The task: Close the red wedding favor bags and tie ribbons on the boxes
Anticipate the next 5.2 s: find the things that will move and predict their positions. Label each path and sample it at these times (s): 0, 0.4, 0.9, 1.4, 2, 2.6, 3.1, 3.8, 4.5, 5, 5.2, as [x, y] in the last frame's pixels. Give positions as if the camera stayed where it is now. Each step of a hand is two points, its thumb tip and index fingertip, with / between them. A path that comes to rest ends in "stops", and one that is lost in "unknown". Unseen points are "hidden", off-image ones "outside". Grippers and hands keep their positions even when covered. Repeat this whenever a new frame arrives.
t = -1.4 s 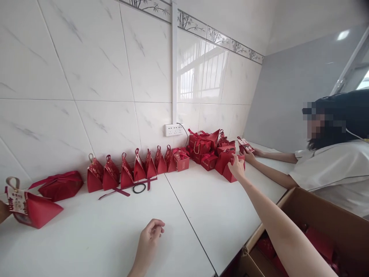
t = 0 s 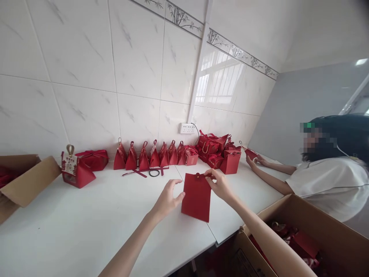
red favor bag with window and red loop: [197, 197] [179, 205] [177, 220] [180, 224] [183, 246] [186, 254] [182, 246] [184, 254] stops
left hand: [183, 192]/[182, 183] [183, 185]/[181, 183] [183, 196]/[183, 202] [180, 196]/[177, 201] [186, 194]/[186, 197] [192, 198]/[191, 206] [189, 193]/[183, 208] [192, 196]/[182, 211] [191, 196]/[181, 211] [191, 196]/[181, 211] [192, 198]/[186, 212]
right hand: [208, 177]/[205, 176] [195, 182]/[188, 182] [191, 188]/[188, 188] [179, 231]/[186, 205] [194, 209]/[195, 219] [195, 205]/[197, 215] [196, 209]/[189, 202] [196, 210]/[190, 209] [194, 208]/[189, 210] [194, 211]/[192, 207] [194, 209]/[192, 203]

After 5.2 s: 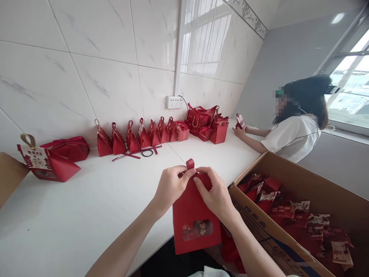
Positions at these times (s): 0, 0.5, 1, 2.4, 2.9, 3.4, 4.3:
red favor bag with window and red loop: [195, 215] [199, 210] [196, 209] [267, 238] [292, 232] [311, 228] hidden
left hand: [195, 169]/[190, 182] [200, 172]/[197, 178] [200, 181]/[201, 184] unknown
right hand: [197, 178]/[195, 173] [203, 175]/[202, 179] [202, 176]/[204, 178] [286, 241]/[266, 244] [324, 236]/[301, 212] [335, 250]/[312, 234] unknown

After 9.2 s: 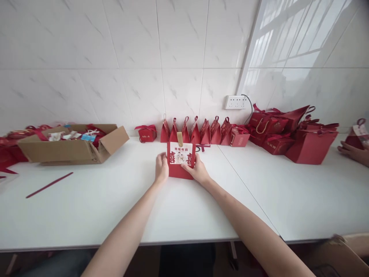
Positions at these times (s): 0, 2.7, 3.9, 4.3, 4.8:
red favor bag with white card and gold loop: [181, 160] [181, 159] [187, 155] [186, 164] [193, 174]
left hand: [163, 155]/[166, 154] [248, 225]/[245, 218] [198, 173]/[200, 163] [178, 153]/[175, 147] [190, 159]/[188, 155]
right hand: [182, 165]/[188, 156] [184, 161]/[190, 155] [189, 161]/[195, 155] [190, 162]/[190, 156] [196, 155]/[194, 154]

